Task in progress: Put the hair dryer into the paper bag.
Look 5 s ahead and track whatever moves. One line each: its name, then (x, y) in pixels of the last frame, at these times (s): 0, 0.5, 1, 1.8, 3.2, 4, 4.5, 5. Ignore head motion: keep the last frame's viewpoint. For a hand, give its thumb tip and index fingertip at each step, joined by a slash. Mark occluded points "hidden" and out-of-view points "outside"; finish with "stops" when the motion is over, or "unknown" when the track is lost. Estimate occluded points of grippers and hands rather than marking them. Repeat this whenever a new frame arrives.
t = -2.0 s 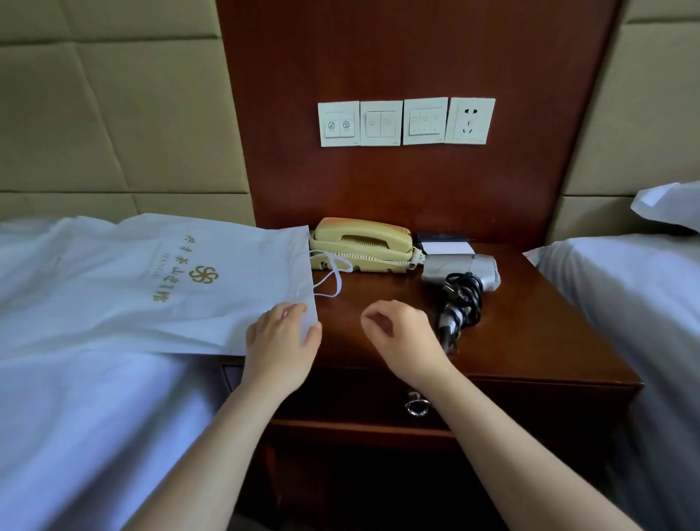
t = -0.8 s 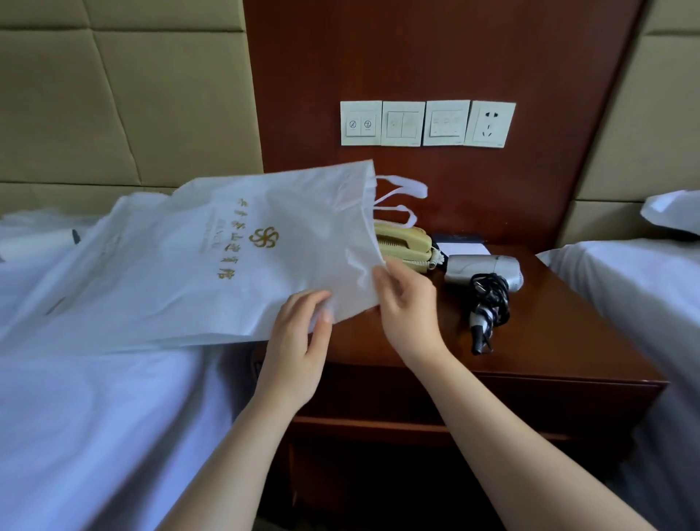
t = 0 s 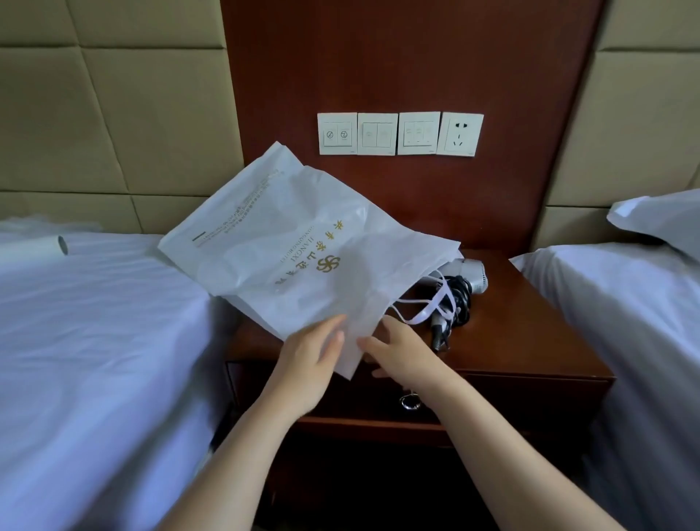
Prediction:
white bag with gold logo: (301, 250) (311, 255) (322, 274) (341, 274) (369, 274) (354, 297) (365, 310) (355, 287)
left hand: (343, 329)/(345, 311) (357, 322)/(364, 299) (347, 332)/(326, 356) (344, 275)/(334, 282) (322, 180)/(329, 152) (360, 205)/(340, 228) (378, 238)/(336, 252) (310, 215)/(288, 227)
right hand: (357, 337)/(350, 330) (365, 322)/(356, 286) (363, 331)/(359, 292) (387, 316)/(396, 348) (335, 188)/(303, 174) (396, 217)/(384, 193) (493, 231)/(469, 235) (477, 278)/(487, 298)

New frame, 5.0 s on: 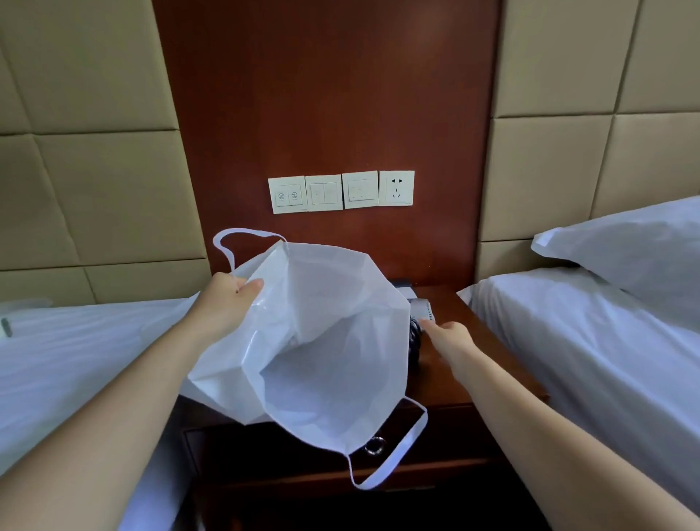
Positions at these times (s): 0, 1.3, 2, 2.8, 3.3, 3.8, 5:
white bag with gold logo: (304, 342) (276, 352) (322, 360) (339, 337) (347, 317) (338, 338) outside
silver hair dryer with black cord: (418, 326) (406, 335) (432, 311) (319, 349) (325, 350) (331, 351) hidden
left hand: (258, 279)/(235, 294) (225, 289)/(210, 308) (287, 270)/(261, 289) (320, 237)/(269, 242) (299, 186)/(263, 237) (291, 210)/(240, 223) (363, 471)/(334, 450)
right hand: (419, 318)/(430, 335) (397, 329)/(403, 339) (435, 288)/(405, 305) (299, 326)/(301, 343) unknown

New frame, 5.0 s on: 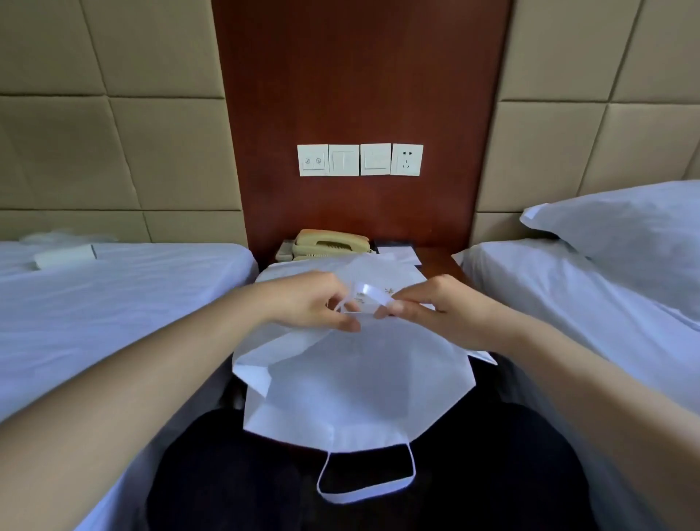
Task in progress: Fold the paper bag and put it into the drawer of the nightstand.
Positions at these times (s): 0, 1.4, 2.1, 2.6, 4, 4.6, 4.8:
white bag with gold logo: (355, 350) (358, 357) (359, 358) (345, 338) (325, 245) (328, 253) (330, 256)
left hand: (362, 323)/(345, 320) (288, 388)/(297, 391) (296, 400)/(299, 401) (243, 353)/(232, 325) (251, 221)/(257, 231) (238, 219)/(241, 230) (243, 213)/(249, 223)
right hand: (381, 302)/(383, 320) (434, 383)/(425, 384) (445, 383)/(441, 388) (444, 365)/(436, 367) (385, 226)/(389, 221) (413, 206)/(415, 224) (414, 223)/(408, 229)

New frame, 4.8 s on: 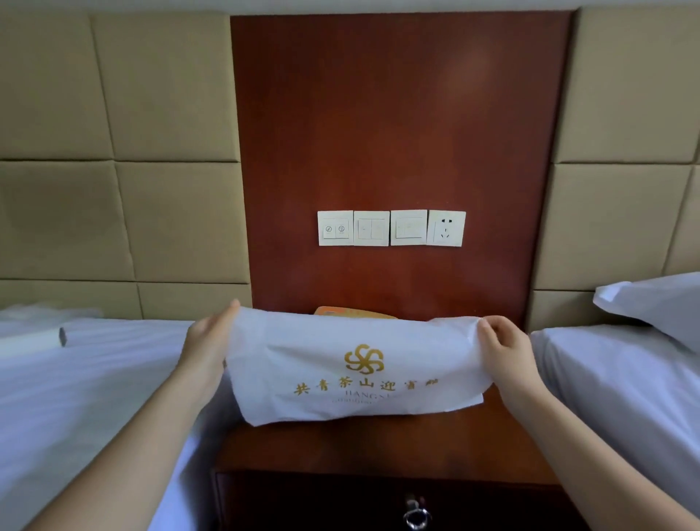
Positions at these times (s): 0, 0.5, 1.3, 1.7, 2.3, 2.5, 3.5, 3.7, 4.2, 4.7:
white bag with gold logo: (359, 367) (369, 396) (375, 433) (378, 445) (374, 445) (373, 449) (372, 462) (373, 462) (357, 471) outside
left hand: (240, 303)/(248, 314) (237, 377)/(249, 388) (270, 398)/(261, 403) (259, 434)/(245, 401) (390, 435)/(361, 391) (371, 422)/(334, 396) (305, 413)/(286, 415) (299, 402)/(281, 416) (296, 376)/(284, 401) (309, 420)/(271, 460)
right hand: (479, 319)/(471, 328) (471, 369)/(498, 407) (469, 384)/(481, 373) (508, 438)/(486, 422) (397, 411)/(409, 385) (395, 416)/(407, 387) (424, 470)/(416, 424) (423, 471)/(419, 425) (435, 487)/(420, 437) (457, 513)/(441, 484)

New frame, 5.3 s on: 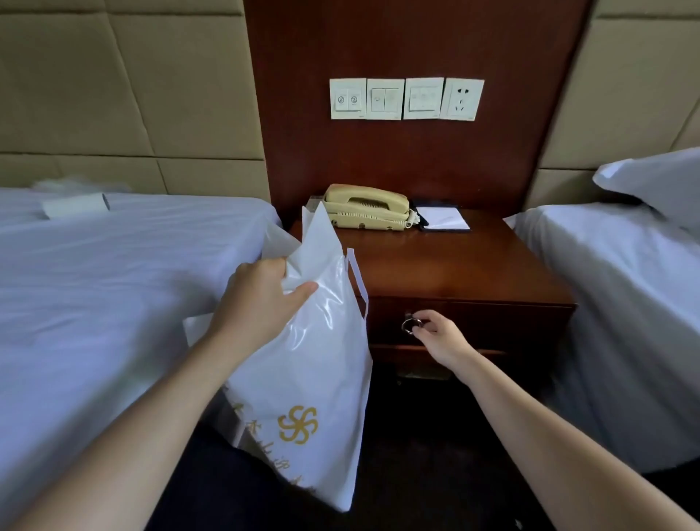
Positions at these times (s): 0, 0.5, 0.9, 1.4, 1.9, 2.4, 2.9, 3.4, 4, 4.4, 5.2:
white bag with gold logo: (301, 372) (301, 386) (312, 333) (354, 267) (386, 223) (435, 253) (419, 348) (419, 367) (417, 363) (410, 374) (407, 385)
wooden drawer with ring pull: (413, 324) (412, 326) (418, 350) (453, 372) (434, 446) stops
left hand: (314, 272)/(291, 282) (313, 282)/(291, 289) (315, 216)/(301, 216) (353, 97)/(334, 113) (393, 99)/(366, 123) (457, 129)/(447, 140) (350, 287)/(347, 289) (348, 341)/(328, 348) (352, 320)/(337, 308) (419, 334)/(412, 299) (406, 328)/(400, 321)
right hand: (413, 326)/(411, 317) (418, 328)/(418, 323) (431, 336)/(429, 348) (477, 321)/(469, 354) (516, 334)/(488, 393) (534, 284)/(492, 300) (525, 325)/(512, 324) (512, 348)/(509, 358) (509, 320)/(519, 323) (424, 304)/(428, 271) (424, 323)/(417, 319)

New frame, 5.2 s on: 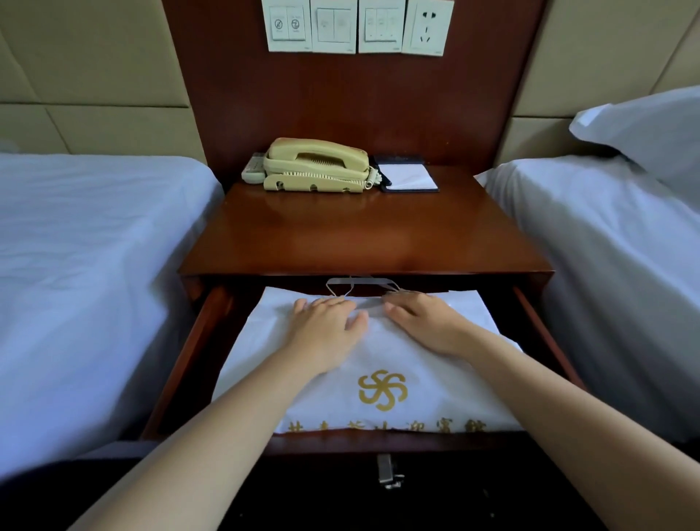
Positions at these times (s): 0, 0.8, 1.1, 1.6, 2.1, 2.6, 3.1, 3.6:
white bag with gold logo: (372, 363) (366, 331) (363, 321) (371, 304) (371, 304) (371, 304) (371, 304) hidden
wooden drawer with ring pull: (388, 466) (388, 466) (388, 466) (388, 466) (388, 434) (376, 354) (372, 307) (373, 298)
left hand: (364, 310)/(358, 300) (371, 388)/(376, 320) (349, 347)/(362, 292) (350, 327)/(338, 294) (375, 407)/(333, 355) (359, 335)/(333, 305) (356, 292)/(333, 261) (357, 274)/(348, 243)
right hand: (385, 303)/(377, 296) (396, 391)/(382, 318) (387, 355)/(381, 286) (414, 339)/(402, 302) (419, 414)/(410, 340) (403, 335)/(399, 297) (389, 291)/(406, 250) (388, 275)/(402, 245)

